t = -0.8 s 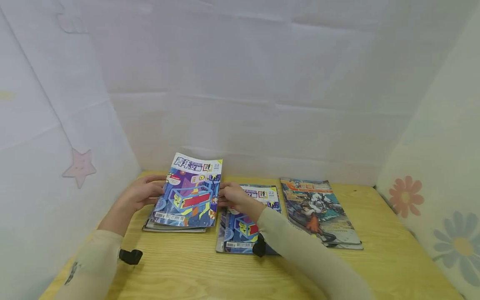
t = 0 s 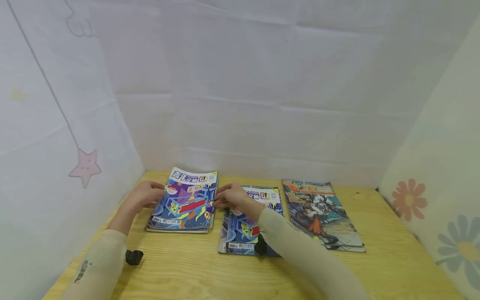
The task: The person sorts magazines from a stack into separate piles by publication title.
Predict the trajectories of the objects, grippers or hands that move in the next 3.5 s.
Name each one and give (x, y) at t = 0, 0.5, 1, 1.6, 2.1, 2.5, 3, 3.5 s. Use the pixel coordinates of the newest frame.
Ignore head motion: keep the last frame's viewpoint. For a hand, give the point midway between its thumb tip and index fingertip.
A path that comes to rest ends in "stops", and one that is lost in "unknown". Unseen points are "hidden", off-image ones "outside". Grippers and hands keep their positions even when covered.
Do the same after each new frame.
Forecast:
purple illustrated Youth Digest magazine: (253, 221) (253, 221) (253, 221) (257, 219) (257, 219) (258, 221) (257, 210) (238, 192)
left hand: (158, 191) (187, 190) (214, 203) (221, 212) (222, 211) (227, 212) (227, 205) (205, 189)
right hand: (211, 193) (234, 196) (265, 206) (274, 221) (274, 222) (273, 219) (272, 216) (259, 196)

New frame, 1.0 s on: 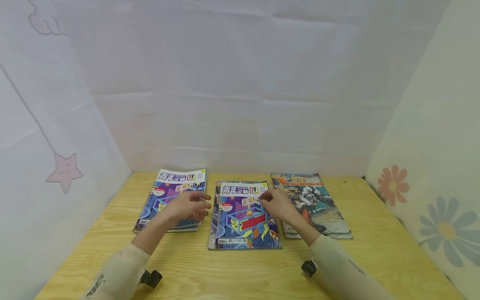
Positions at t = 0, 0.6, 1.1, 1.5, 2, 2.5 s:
purple illustrated Youth Digest magazine: (245, 214) (246, 214) (246, 214) (248, 216) (246, 205) (225, 188)
left hand: (202, 201) (210, 210) (211, 208) (216, 209) (215, 201) (192, 187)
right hand: (254, 201) (263, 215) (263, 216) (262, 213) (261, 210) (248, 191)

